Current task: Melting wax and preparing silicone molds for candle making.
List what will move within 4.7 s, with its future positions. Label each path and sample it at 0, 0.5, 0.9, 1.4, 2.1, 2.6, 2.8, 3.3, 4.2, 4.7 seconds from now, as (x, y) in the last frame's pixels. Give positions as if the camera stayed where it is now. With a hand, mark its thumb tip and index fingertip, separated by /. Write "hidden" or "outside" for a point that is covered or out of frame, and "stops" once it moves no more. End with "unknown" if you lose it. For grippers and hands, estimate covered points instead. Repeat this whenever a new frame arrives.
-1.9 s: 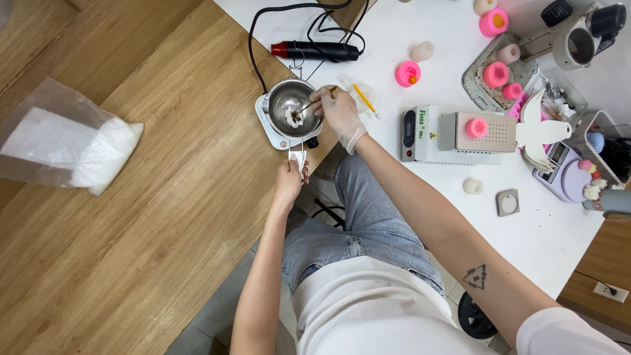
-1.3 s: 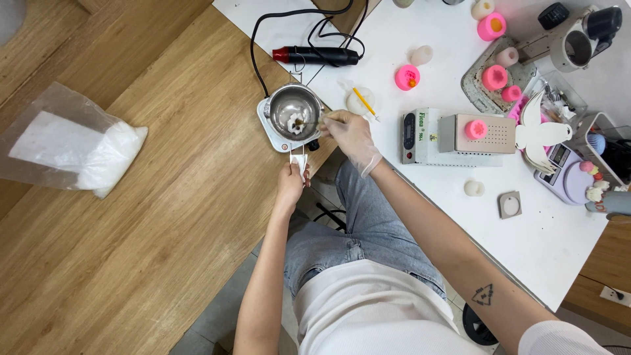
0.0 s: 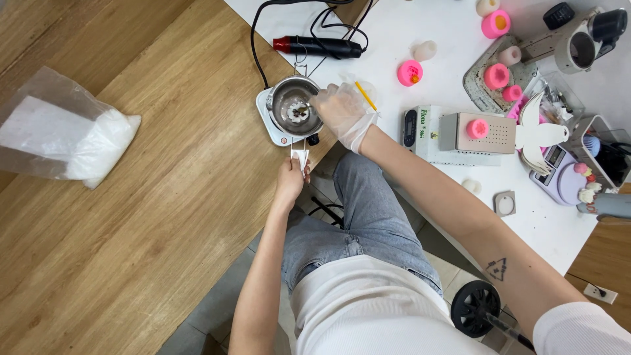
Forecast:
small gold stirring spoon: (309, 106) (306, 104) (304, 107) (302, 106) (312, 106) (309, 110) (310, 102) (305, 108) (312, 94) (314, 93)
right hand: (326, 108)/(321, 105) (322, 102)/(319, 103) (321, 102)/(322, 102) (317, 102)/(316, 102) (323, 109)/(320, 105) (320, 113)/(321, 113) (317, 107)/(321, 108) (314, 109)/(311, 103) (315, 85)/(313, 94) (318, 80)/(315, 93)

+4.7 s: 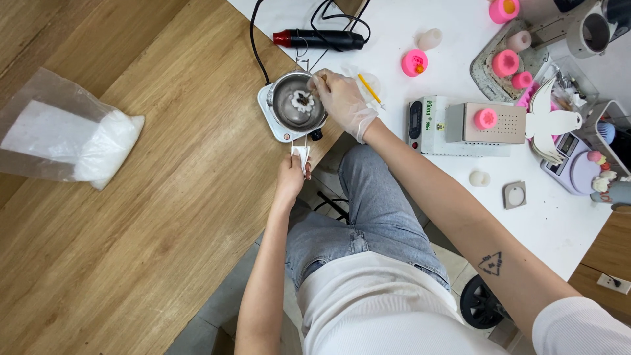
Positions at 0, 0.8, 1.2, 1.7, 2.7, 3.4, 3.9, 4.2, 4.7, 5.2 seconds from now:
steel melting pot with wire handle: (299, 101) (298, 102) (296, 100) (299, 101) (296, 102) (296, 102) (293, 100) (306, 93) (346, 95) (303, 100)
small gold stirring spoon: (312, 92) (305, 96) (313, 122) (318, 101) (308, 107) (312, 92) (308, 100) (320, 95) (364, 94) (313, 97)
folded white paper tissue: (301, 155) (301, 155) (300, 153) (300, 154) (301, 154) (300, 154) (298, 152) (314, 141) (351, 145) (306, 151)
left hand: (296, 150)/(307, 159) (296, 150)/(308, 159) (296, 149)/(307, 159) (296, 149)/(306, 158) (295, 149)/(307, 158) (296, 149)/(307, 159) (295, 148)/(304, 155) (311, 140)/(312, 144) (347, 145)/(348, 151) (302, 148)/(309, 153)
right hand: (315, 79)/(312, 92) (312, 88)/(309, 94) (327, 149)/(318, 132) (334, 105)/(327, 103) (316, 112)/(307, 107) (321, 98)/(313, 92) (317, 107)/(311, 101) (331, 99)/(322, 93) (382, 93)/(372, 95) (329, 103)/(319, 99)

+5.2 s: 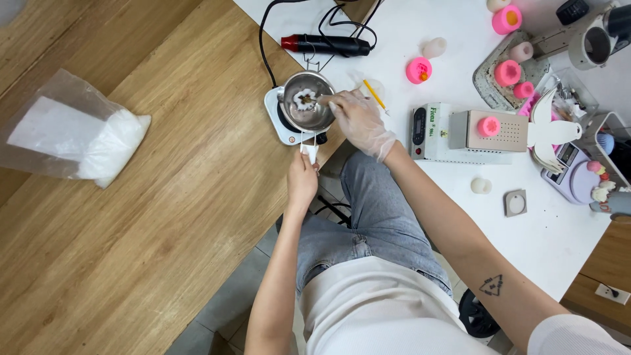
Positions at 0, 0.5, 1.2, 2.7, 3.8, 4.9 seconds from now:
steel melting pot with wire handle: (309, 102) (303, 106) (303, 103) (301, 108) stops
small gold stirring spoon: (317, 100) (314, 107) (316, 108) (310, 108) (329, 110) (329, 110)
folded white paper tissue: (310, 153) (302, 163) (302, 162) (301, 160) (243, 159) (275, 184)
left hand: (305, 150)/(312, 155) (296, 154)/(309, 160) (304, 159)/(311, 163) (302, 156)/(309, 161) (236, 157)/(241, 156) (262, 194)/(273, 143)
right hand: (333, 106)/(323, 102) (322, 108)/(312, 107) (318, 103)/(312, 106) (315, 105)/(312, 105) (361, 87)/(390, 54) outside

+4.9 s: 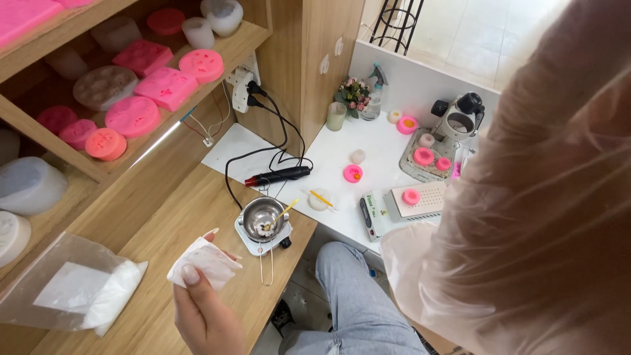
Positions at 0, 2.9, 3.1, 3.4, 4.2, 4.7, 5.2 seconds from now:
folded white paper tissue: (204, 264) hidden (263, 262) (285, 246) (379, 223) (379, 224) (358, 233)
right hand: (551, 64)/(552, 24) (312, 230)/(310, 214) (322, 217)/(316, 208) (349, 218)/(341, 197) (417, 228)/(417, 194) (415, 218)/(412, 195) (388, 222)/(384, 200)

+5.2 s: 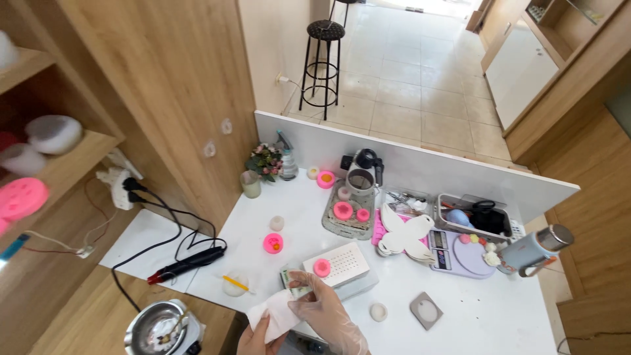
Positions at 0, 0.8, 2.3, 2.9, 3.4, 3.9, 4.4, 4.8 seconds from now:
steel melting pot with wire handle: (158, 329) (158, 329) (139, 329) (148, 326) (139, 328) stops
small gold stirring spoon: (178, 324) (178, 324) (149, 327) (142, 332) (139, 318) (139, 326) (125, 322) (148, 322)
folded white paper tissue: (275, 314) outside outside outside outside stops
left hand: (266, 317)/(271, 305) outside outside/(187, 348) outside outside/(196, 352) stops
right hand: (291, 306)/(289, 277) (220, 318)/(237, 292) (166, 305)/(171, 307) (159, 312)/(165, 317) (155, 306)/(162, 314) (152, 304)/(161, 313) (144, 306)/(153, 312) (169, 302)/(174, 309)

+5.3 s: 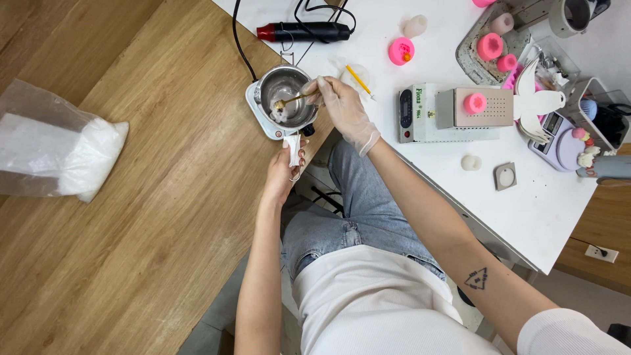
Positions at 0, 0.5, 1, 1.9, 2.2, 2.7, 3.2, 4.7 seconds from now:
small gold stirring spoon: (297, 98) (313, 95) (310, 101) (297, 94) (294, 95) (304, 97) (307, 97) (319, 120)
right hand: (320, 79)/(309, 91) (327, 85)/(322, 92) (338, 86)/(322, 95) (308, 89)/(306, 91) (298, 88)/(301, 86) (323, 71)/(316, 84) (314, 104)/(309, 100) (342, 140)/(331, 119)

